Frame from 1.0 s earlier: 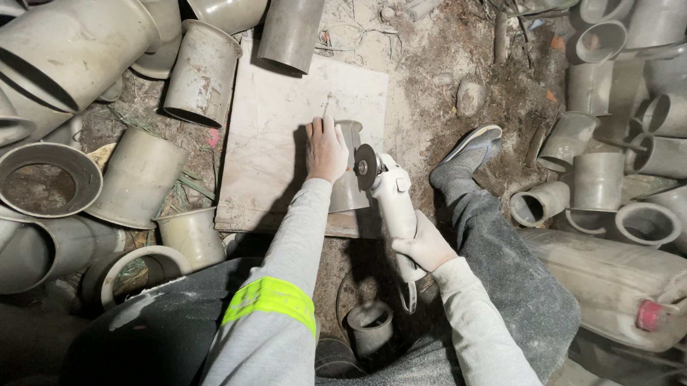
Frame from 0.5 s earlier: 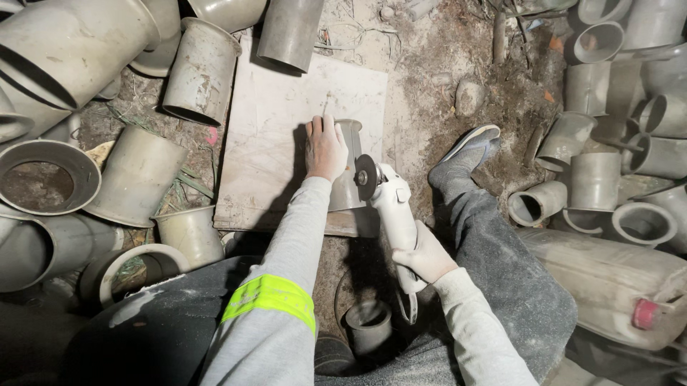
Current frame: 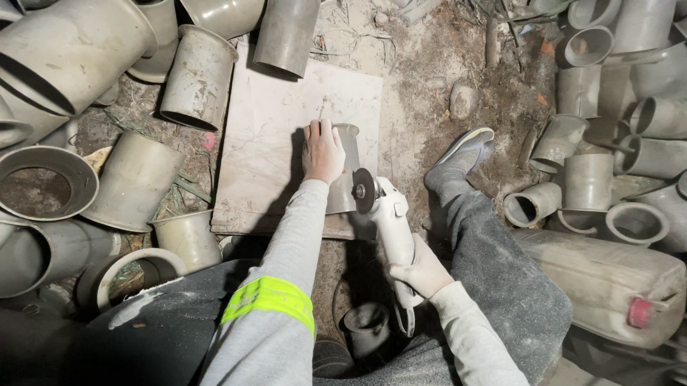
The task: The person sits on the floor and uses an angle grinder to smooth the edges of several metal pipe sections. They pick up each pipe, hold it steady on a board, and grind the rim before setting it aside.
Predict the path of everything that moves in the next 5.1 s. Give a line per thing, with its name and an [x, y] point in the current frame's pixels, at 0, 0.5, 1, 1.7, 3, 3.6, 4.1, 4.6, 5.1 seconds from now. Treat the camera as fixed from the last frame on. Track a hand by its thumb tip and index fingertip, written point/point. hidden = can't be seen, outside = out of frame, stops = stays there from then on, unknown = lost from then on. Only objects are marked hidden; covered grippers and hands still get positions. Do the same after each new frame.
white angle grinder: [392, 231] [416, 239] [415, 299] [398, 237] [407, 195] [398, 156] [394, 155] [393, 161] [394, 168]
gray flanged pipe section: [343, 169] [308, 172] hidden hidden hidden hidden hidden hidden hidden
gray flanged pipe section: [287, 32] [287, 32] [287, 32] [287, 32] [341, 170] [353, 170] stops
left hand: [336, 129]/[331, 127] [282, 124]/[274, 131] outside [237, 73]/[230, 58] [324, 138]/[327, 123] [346, 138]/[342, 125] stops
right hand: [390, 271]/[397, 240] [410, 275]/[412, 258] [400, 269]/[404, 245] [393, 268]/[396, 247] [399, 228]/[407, 210] [392, 184]/[397, 166] [388, 181]/[393, 162] [388, 187]/[391, 160] [389, 197]/[388, 174]

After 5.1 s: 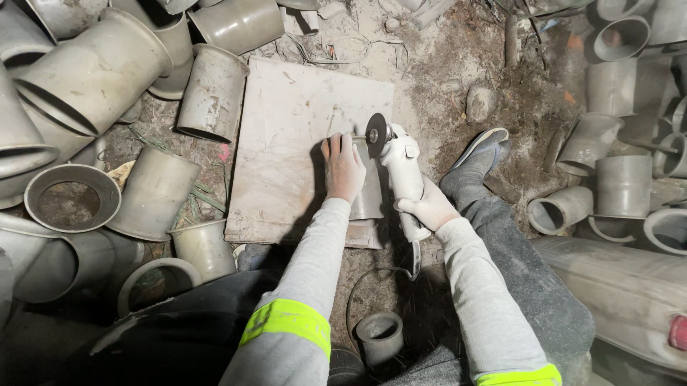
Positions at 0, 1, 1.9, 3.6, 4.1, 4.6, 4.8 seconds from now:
white angle grinder: [404, 176] [406, 199] [410, 224] [424, 302] [414, 250] [413, 245] [418, 240]
scuffed gray flanged pipe section: [213, 93] [213, 93] [213, 93] [213, 93] [213, 93] [242, 88] [305, 106]
right hand: [398, 205]/[398, 182] [403, 229]/[412, 209] [408, 256]/[415, 232] [413, 279]/[419, 258] [408, 280]/[412, 259] [406, 272]/[414, 253] [411, 267]/[417, 252]

